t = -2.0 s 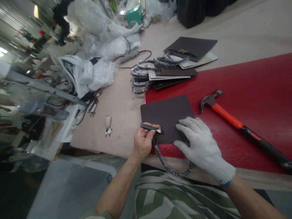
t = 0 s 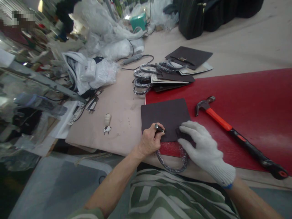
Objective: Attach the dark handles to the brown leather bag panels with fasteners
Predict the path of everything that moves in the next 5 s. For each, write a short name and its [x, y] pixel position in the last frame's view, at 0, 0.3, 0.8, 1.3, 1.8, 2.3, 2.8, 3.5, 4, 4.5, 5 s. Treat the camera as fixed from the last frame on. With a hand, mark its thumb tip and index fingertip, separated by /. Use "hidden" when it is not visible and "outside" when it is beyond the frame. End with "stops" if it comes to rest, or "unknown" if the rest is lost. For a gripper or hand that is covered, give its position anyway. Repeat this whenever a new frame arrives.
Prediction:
claw hammer with orange and black handle: [224, 124] [225, 124] [255, 119] [202, 144] [188, 114] [188, 115] [188, 116] [187, 115] stops
right hand: [183, 135]/[183, 127] [230, 132]/[237, 130] [231, 144]/[224, 144] [215, 158]/[224, 161] [185, 124]/[194, 128] [185, 124]/[194, 129] [185, 125]/[194, 129] [185, 125]/[193, 128] stops

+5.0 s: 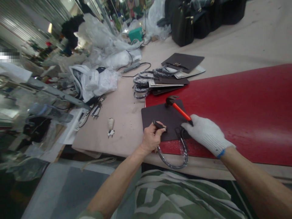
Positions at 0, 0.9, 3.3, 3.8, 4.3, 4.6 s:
claw hammer with orange and black handle: [183, 114] [184, 114] [214, 129] [190, 116] [175, 108] [181, 118]
flat dark metal chisel punch: [159, 125] [158, 126] [165, 128] [153, 124] [141, 121] [134, 119]
left hand: [163, 128]/[163, 126] [163, 130]/[164, 129] [168, 131]/[170, 128] unknown
right hand: [184, 123]/[191, 125] [184, 123]/[191, 126] [213, 141]/[220, 144] unknown

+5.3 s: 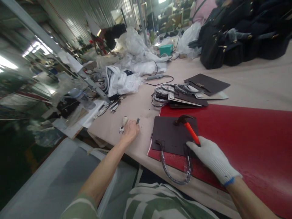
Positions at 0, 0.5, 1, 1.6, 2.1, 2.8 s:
small round metal punch: [151, 135] [152, 134] [147, 127] [170, 137] [171, 138] [175, 144]
left hand: [138, 125]/[138, 125] [151, 130]/[151, 129] [148, 130]/[145, 131] [174, 136]/[171, 133] [173, 136]/[171, 134] [174, 145]/[178, 145]
right hand: [189, 141]/[194, 147] [189, 140]/[194, 146] [189, 141]/[195, 147] [189, 142]/[195, 147] [189, 142]/[195, 147] [199, 141]/[204, 151]

